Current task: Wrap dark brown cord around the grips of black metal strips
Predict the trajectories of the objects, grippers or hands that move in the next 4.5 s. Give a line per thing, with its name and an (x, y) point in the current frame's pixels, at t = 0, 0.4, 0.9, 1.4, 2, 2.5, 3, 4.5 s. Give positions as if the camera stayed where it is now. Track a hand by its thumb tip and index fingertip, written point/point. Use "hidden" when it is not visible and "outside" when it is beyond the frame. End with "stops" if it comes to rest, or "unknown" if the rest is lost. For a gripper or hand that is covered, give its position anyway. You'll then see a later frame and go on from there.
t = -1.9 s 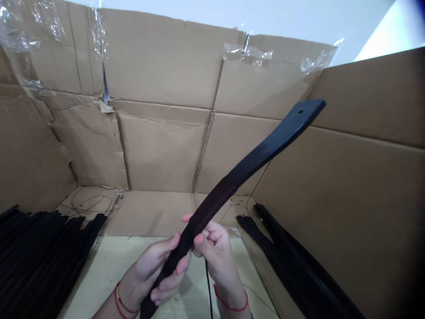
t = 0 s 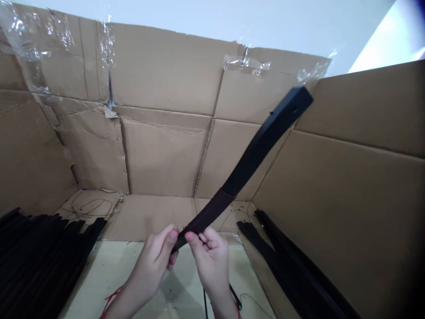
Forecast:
black metal strip with cord-wrapped grip: (216, 206) (203, 206) (212, 199) (224, 212) (209, 202) (207, 203) (208, 201) (195, 202)
dark brown cord: (205, 300) (209, 290) (208, 298) (207, 296) (203, 294) (206, 299) (201, 294) (200, 290)
left hand: (176, 229)/(178, 250) (184, 240)/(184, 257) (179, 227)/(184, 252) (186, 242)/(186, 246) (183, 233)/(182, 248) (174, 223)/(181, 252) (184, 231)/(186, 236) (175, 220)/(180, 247)
right hand: (186, 233)/(183, 235) (189, 233)/(180, 229) (189, 224)/(185, 238) (185, 238)/(177, 227) (184, 228)/(179, 228) (181, 228)/(179, 242) (181, 231)/(177, 224) (174, 229)/(171, 225)

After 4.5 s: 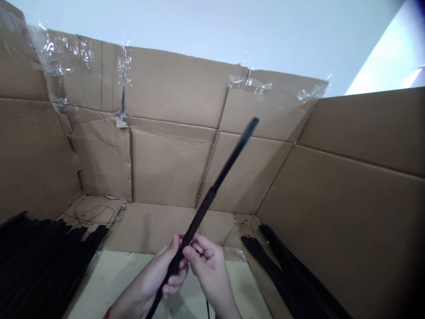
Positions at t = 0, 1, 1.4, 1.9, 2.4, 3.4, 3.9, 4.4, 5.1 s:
black metal strip with cord-wrapped grip: (201, 214) (187, 212) (194, 216) (196, 210) (208, 217) (208, 210) (208, 217) (221, 214) (208, 208)
dark brown cord: (208, 307) outside (210, 317) (209, 300) (210, 300) (205, 307) (208, 296) (208, 297) (212, 308)
left hand: (181, 231)/(185, 259) (180, 238)/(179, 270) (181, 237)/(184, 276) (181, 239)/(187, 264) (183, 238)/(189, 271) (188, 239)/(187, 263) (186, 238)/(191, 264) (188, 241)/(191, 256) (192, 242)/(189, 256)
right hand: (182, 240)/(177, 236) (188, 242)/(188, 248) (193, 240)/(192, 249) (197, 238)/(187, 234) (193, 236)/(187, 245) (194, 238)/(184, 236) (195, 240)/(188, 245) (197, 240)/(191, 231) (195, 238)/(184, 239)

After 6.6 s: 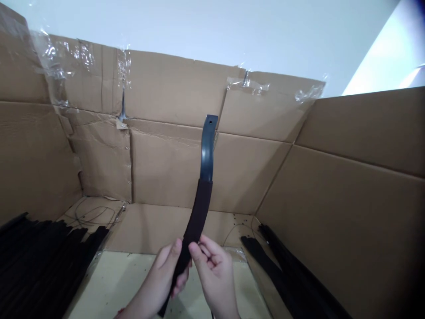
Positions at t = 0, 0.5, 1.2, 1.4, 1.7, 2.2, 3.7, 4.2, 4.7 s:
black metal strip with cord-wrapped grip: (200, 210) (204, 215) (202, 216) (200, 210) (189, 213) (193, 213) (205, 215) (209, 214) (206, 210)
dark brown cord: (212, 314) (212, 305) (210, 307) (197, 249) (214, 318) outside (206, 299) (203, 295) (210, 312)
left hand: (182, 237)/(190, 264) (188, 239)/(192, 257) (184, 239)/(186, 279) (184, 240)/(187, 265) (177, 237)/(180, 269) (179, 244)/(179, 279) (184, 242)/(188, 270) (184, 236)/(189, 260) (185, 237)/(187, 261)
right hand: (189, 242)/(183, 243) (190, 239)/(184, 238) (186, 248)/(180, 242) (184, 244)/(181, 242) (186, 244)/(183, 248) (189, 248)/(188, 259) (190, 240)/(182, 240) (193, 237)/(182, 237) (192, 235)/(185, 234)

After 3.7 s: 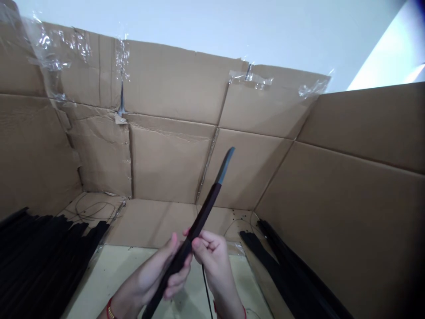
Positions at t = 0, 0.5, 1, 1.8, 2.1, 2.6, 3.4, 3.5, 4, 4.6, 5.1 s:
black metal strip with cord-wrapped grip: (205, 210) (209, 209) (206, 206) (195, 206) (205, 204) (202, 205) (201, 207) (207, 206) (209, 209) (192, 208) (202, 206)
dark brown cord: (207, 291) (204, 287) (210, 303) (207, 299) (207, 298) (215, 314) (209, 300) (212, 309) (198, 248) (197, 250) (220, 318)
left hand: (184, 237)/(188, 263) (185, 230)/(189, 254) (185, 232)/(187, 255) (189, 235)/(188, 250) (184, 229)/(184, 247) (186, 234)/(189, 257) (183, 231)/(189, 255) (184, 232)/(189, 257) (181, 233)/(182, 250) (183, 245)/(179, 277) (186, 241)/(192, 273)
right hand: (191, 234)/(183, 234) (194, 232)/(182, 232) (192, 230)/(185, 229) (189, 227)/(182, 237) (189, 228)/(181, 230) (191, 230)/(186, 238) (188, 232)/(183, 238) (190, 228)/(183, 237) (180, 239)/(175, 243) (192, 247)/(190, 261) (199, 235)/(196, 251)

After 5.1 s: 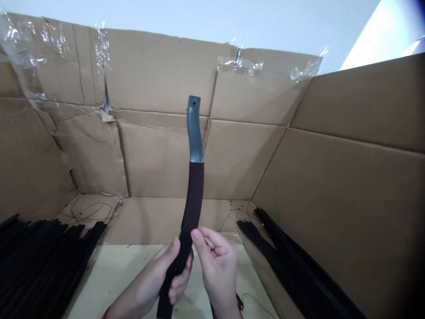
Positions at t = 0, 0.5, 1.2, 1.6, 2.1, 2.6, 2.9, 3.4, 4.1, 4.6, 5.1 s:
dark brown cord: (211, 307) (205, 288) (204, 299) (211, 302) (208, 303) (203, 300) (201, 305) (198, 289) (206, 299) (204, 298) (206, 310)
left hand: (179, 234)/(187, 265) (174, 234)/(180, 268) (175, 235)/(178, 270) (181, 227)/(184, 255) (178, 227)/(185, 252) (171, 234)/(176, 272) (170, 238)/(170, 283) (177, 236)/(176, 261) (178, 230)/(178, 250) (173, 227)/(179, 256) (171, 226)/(178, 259)
right hand: (190, 227)/(189, 244) (192, 227)/(194, 248) (183, 232)/(177, 243) (187, 225)/(184, 241) (182, 225)/(180, 239) (183, 237)/(178, 258) (183, 242)/(187, 271) (188, 227)/(188, 252) (181, 227)/(175, 235) (182, 226)/(179, 242) (182, 231)/(180, 253)

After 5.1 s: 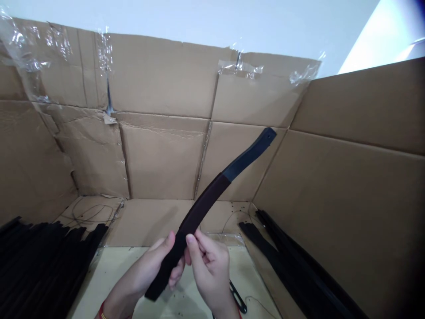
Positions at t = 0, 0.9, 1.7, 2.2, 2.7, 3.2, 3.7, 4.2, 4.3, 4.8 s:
black metal strip with cord-wrapped grip: (203, 205) (191, 206) (203, 208) (206, 209) (199, 206) (186, 205) (182, 204) (177, 202) stops
dark brown cord: (212, 314) (215, 301) (212, 297) (209, 294) (214, 309) (215, 315) (213, 311) (184, 239) (184, 241) (189, 236)
left hand: (175, 229)/(181, 262) (180, 233)/(177, 271) (176, 235)/(183, 280) (177, 236)/(176, 279) (178, 240)/(176, 267) (170, 239)/(169, 279) (174, 231)/(181, 225) (168, 230)/(177, 224) (168, 231)/(177, 225) (167, 227)/(177, 223)
right hand: (186, 234)/(185, 256) (180, 246)/(173, 245) (184, 253)/(170, 250) (184, 254)/(176, 260) (182, 245)/(171, 242) (183, 245)/(185, 265) (179, 237)/(174, 248) (186, 238)/(188, 247) (187, 237)/(189, 246) (195, 234)/(197, 243)

